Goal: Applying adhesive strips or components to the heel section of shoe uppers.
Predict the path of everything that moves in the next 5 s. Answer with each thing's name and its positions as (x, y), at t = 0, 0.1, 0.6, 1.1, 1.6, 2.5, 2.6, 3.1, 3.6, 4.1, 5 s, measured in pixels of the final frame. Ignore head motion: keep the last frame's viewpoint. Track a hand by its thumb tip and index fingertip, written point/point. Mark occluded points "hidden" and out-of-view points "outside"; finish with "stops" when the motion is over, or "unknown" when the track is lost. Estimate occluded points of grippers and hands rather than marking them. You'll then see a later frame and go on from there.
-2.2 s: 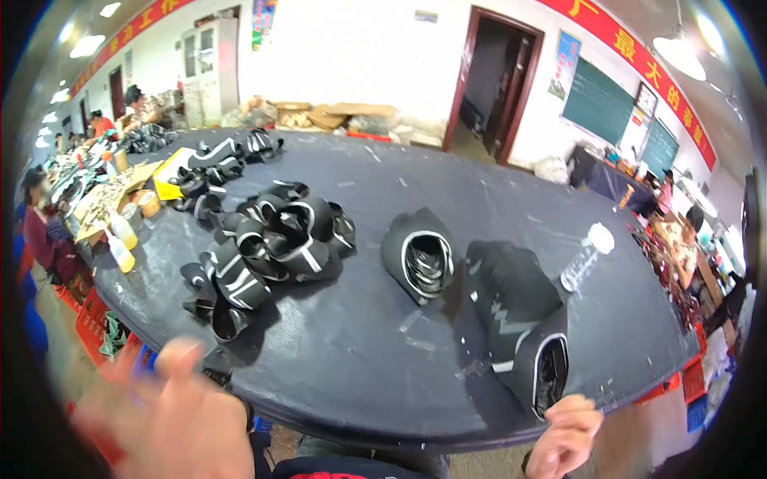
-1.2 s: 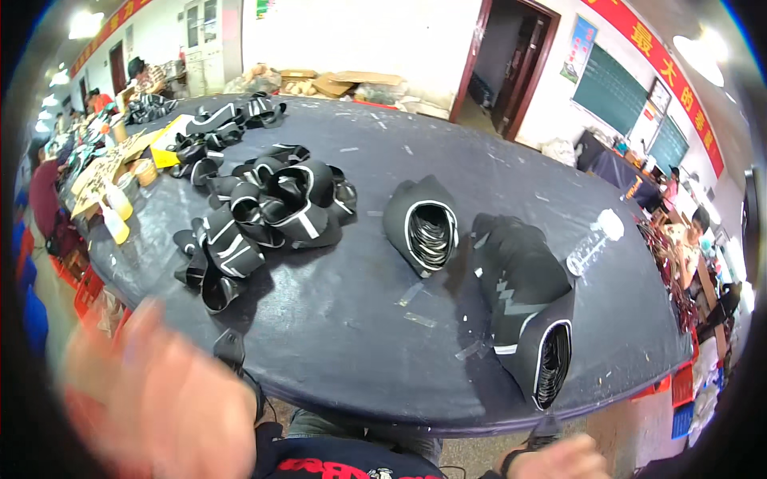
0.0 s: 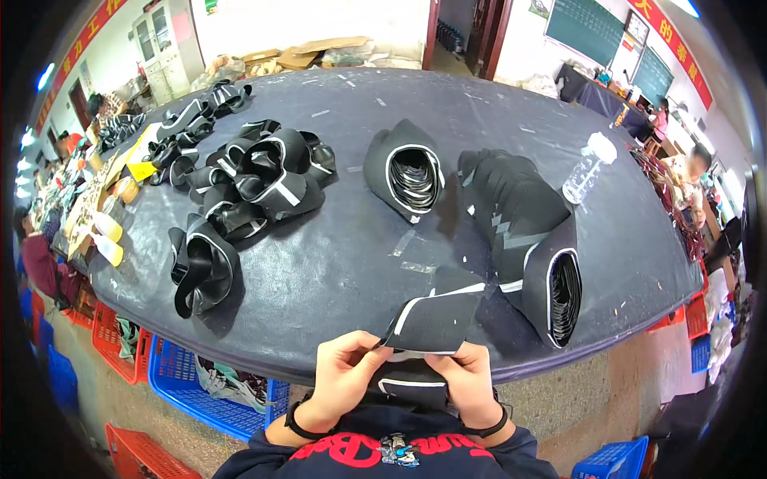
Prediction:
black shoe upper with white trim: (429, 335) (417, 356) (391, 359) (400, 347) (414, 332) (363, 287) (362, 284) (363, 285) (371, 289) (380, 282) (370, 295)
left hand: (387, 348)/(388, 349) (386, 347)/(393, 350) (359, 359)/(391, 330) (385, 390)/(405, 368) (392, 379)/(400, 367) (375, 288)/(386, 314) (368, 285)/(382, 311) (375, 295)/(373, 316) (376, 292)/(378, 314) (396, 311)/(394, 317) (382, 313)/(374, 324)
right hand: (424, 355)/(416, 346) (434, 360)/(415, 350) (416, 379)/(416, 352) (439, 376)/(434, 357) (437, 376)/(437, 369) (401, 361)/(403, 356) (401, 359)/(404, 355) (398, 362)/(401, 358) (403, 371)/(404, 365) (420, 340)/(418, 330) (419, 336)/(425, 336)

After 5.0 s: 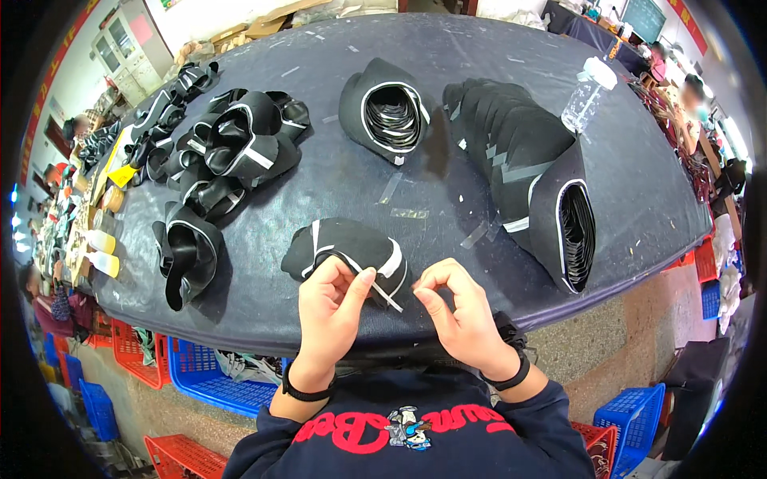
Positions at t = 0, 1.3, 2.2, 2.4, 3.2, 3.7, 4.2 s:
black shoe upper with white trim: (348, 251) (355, 269) (359, 281) (356, 284) (350, 273) (356, 281) (352, 273)
left hand: (369, 270)/(363, 284) (377, 292)/(347, 239) (392, 325)/(391, 306) (401, 317)/(394, 305) (376, 302)/(373, 279) (374, 298)/(375, 285) (367, 287)/(369, 280)
right hand: (415, 292)/(422, 292) (417, 304)/(408, 283) (423, 256)/(422, 258) (417, 258)/(412, 258) (398, 319)/(407, 309) (410, 278)/(406, 261) (385, 323)/(381, 309)

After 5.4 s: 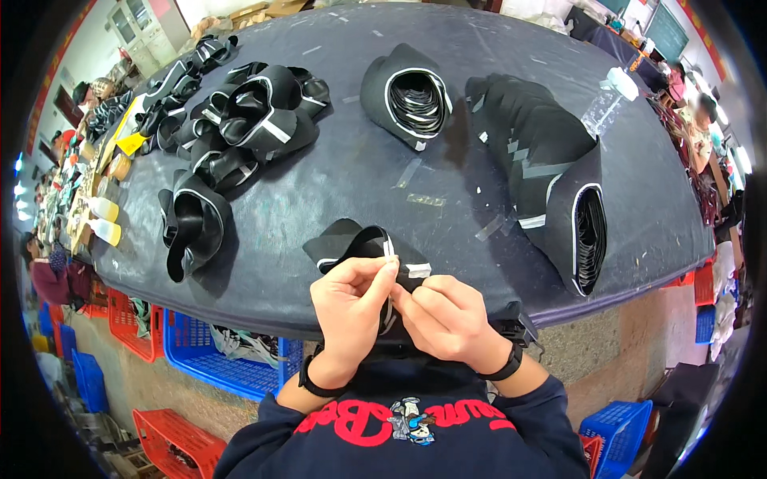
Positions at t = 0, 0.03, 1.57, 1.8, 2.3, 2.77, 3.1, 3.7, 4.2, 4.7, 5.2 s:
black shoe upper with white trim: (363, 251) (363, 252) (387, 274) (402, 280) (410, 286) (423, 305) (374, 91) (420, 108) (415, 95) (410, 83) (405, 72)
left hand: (390, 267)/(392, 262) (390, 266)/(392, 261) (398, 329)/(385, 319) (394, 342)/(387, 322) (392, 351)/(378, 340) (406, 378)/(394, 363) (389, 115)/(362, 111) (426, 194)/(436, 173) (442, 117)/(427, 93) (420, 94)/(407, 91) (445, 105)/(448, 94)
right hand: (409, 302)/(404, 293) (410, 303)/(403, 293) (418, 282)/(415, 269) (412, 301)/(408, 292) (415, 353)/(431, 346) (448, 340)/(440, 316) (449, 308)/(458, 277) (445, 308)/(453, 277) stops

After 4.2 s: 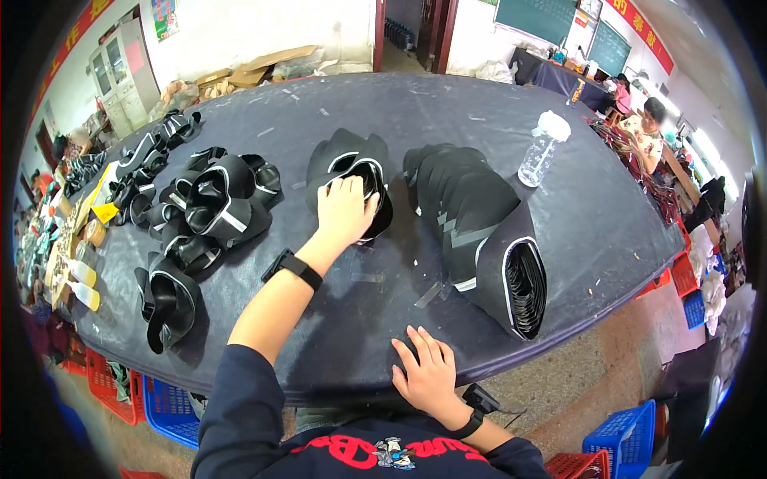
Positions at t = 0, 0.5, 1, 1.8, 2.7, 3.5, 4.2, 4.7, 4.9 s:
black shoe upper with white trim: (355, 180) (353, 164) (348, 155) stops
black shoe upper with white trim: (169, 305) (169, 305) (169, 305) (169, 305) (169, 305) (351, 340) (342, 357) (348, 354) (353, 349)
left hand: (380, 199)/(365, 178) (362, 176)/(351, 173) (384, 185)/(387, 173) (331, 184)/(329, 154) (230, 288)/(204, 254) (326, 325)/(316, 336) (310, 345)/(334, 335) (363, 398)/(362, 378) (364, 401)/(366, 386)
right hand: (398, 367)/(399, 342) (397, 370)/(398, 346) (398, 367)/(399, 343) (404, 368)/(406, 343) (409, 366)/(410, 340) (353, 360)/(361, 349) (363, 376)/(358, 377) (393, 372)/(383, 356) (403, 379)/(389, 363)

